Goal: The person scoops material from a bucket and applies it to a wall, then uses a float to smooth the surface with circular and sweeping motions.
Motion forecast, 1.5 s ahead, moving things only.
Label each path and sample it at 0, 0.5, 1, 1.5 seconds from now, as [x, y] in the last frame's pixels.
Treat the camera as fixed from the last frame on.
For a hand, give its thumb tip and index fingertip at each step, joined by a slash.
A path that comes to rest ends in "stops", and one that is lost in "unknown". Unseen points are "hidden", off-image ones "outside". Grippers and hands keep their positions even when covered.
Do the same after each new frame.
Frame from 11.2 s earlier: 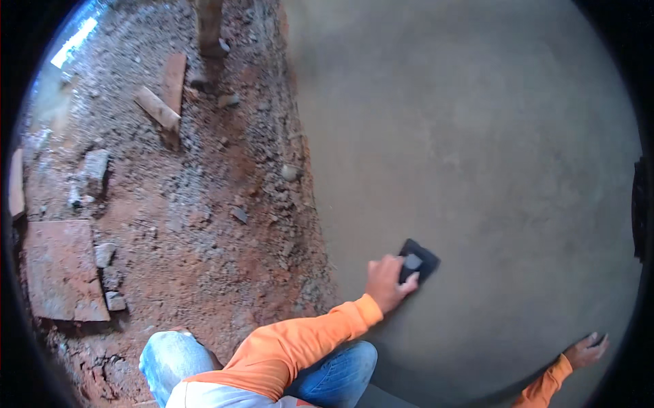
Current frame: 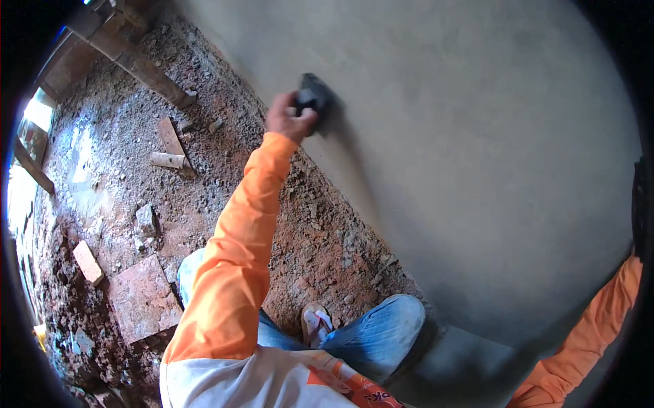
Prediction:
black plastering float: [312, 102] [347, 148] [409, 194] [299, 68]
left hand: [313, 108]/[302, 92] [343, 154]/[335, 147] [397, 201]/[397, 183] [293, 71]/[284, 61]

